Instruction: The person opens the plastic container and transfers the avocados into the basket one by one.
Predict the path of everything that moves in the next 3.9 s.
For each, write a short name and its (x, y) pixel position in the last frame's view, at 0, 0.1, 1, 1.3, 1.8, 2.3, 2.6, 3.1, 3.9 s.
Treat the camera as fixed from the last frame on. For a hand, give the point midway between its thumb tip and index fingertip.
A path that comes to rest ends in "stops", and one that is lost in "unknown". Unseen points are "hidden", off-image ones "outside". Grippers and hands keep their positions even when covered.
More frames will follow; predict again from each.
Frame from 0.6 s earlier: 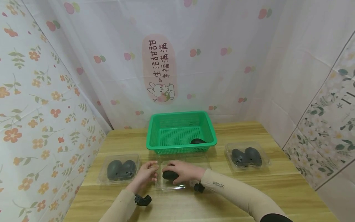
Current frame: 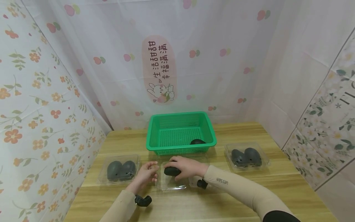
dark green avocado: (172, 171) (173, 171) (178, 159) (179, 157) (181, 147) (182, 142) (182, 139) (185, 133) (187, 126)
right hand: (171, 174) (171, 174) (177, 163) (177, 160) (179, 151) (180, 145) (181, 142) (183, 136) (185, 128)

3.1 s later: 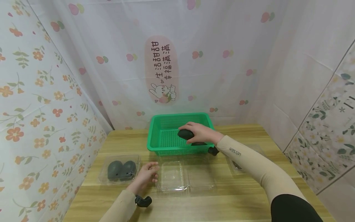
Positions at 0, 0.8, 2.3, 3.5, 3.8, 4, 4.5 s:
dark green avocado: (186, 134) (188, 127) (188, 120) (193, 123) (194, 124) (194, 124) (195, 127)
right hand: (184, 137) (186, 129) (187, 122) (192, 125) (193, 126) (193, 126) (195, 128)

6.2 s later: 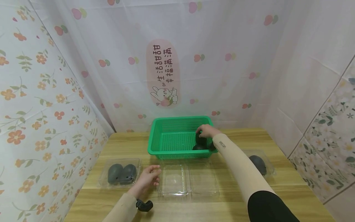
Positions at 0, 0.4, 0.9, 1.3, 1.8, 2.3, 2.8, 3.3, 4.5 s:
dark green avocado: (201, 138) (201, 140) (201, 140) (200, 140) (200, 140) (197, 141) stops

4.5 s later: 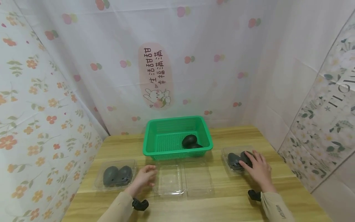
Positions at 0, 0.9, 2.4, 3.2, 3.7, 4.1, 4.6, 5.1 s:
open clear plastic clamshell container: (184, 180) (180, 181) (146, 143) (113, 139) (101, 137) (99, 137) (100, 137) (106, 139)
left hand: (158, 170) (154, 169) (121, 145) (99, 143) (89, 141) (84, 141) (83, 140) (88, 139)

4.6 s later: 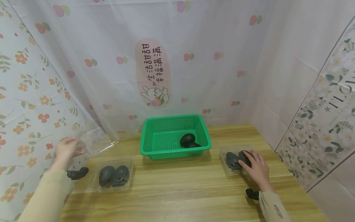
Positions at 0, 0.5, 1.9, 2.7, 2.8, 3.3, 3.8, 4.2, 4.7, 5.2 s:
open clear plastic clamshell container: (95, 137) (102, 138) (118, 144) (122, 143) (122, 143) (121, 146) stops
clear plastic container with two avocados: (240, 160) (240, 160) (240, 160) (240, 160) (240, 160) (240, 160) (240, 160) (238, 161) (232, 164) (226, 167)
left hand: (77, 140) (83, 138) (102, 135) (100, 139) (99, 139) (98, 143) unknown

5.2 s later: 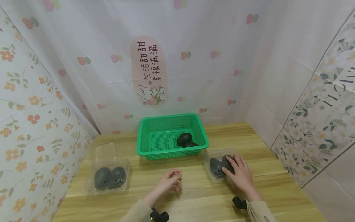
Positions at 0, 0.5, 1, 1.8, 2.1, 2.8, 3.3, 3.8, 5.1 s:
clear plastic container with two avocados: (224, 165) (214, 171) (208, 172) (195, 175) (189, 175) (180, 178) stops
left hand: (183, 174) (192, 175) (193, 174) (180, 174) (174, 174) (164, 177) (163, 177) (163, 177) (160, 177)
right hand: (227, 163) (218, 168) (211, 170) (198, 174) (194, 178) (186, 185) (177, 186) (168, 190) (170, 186)

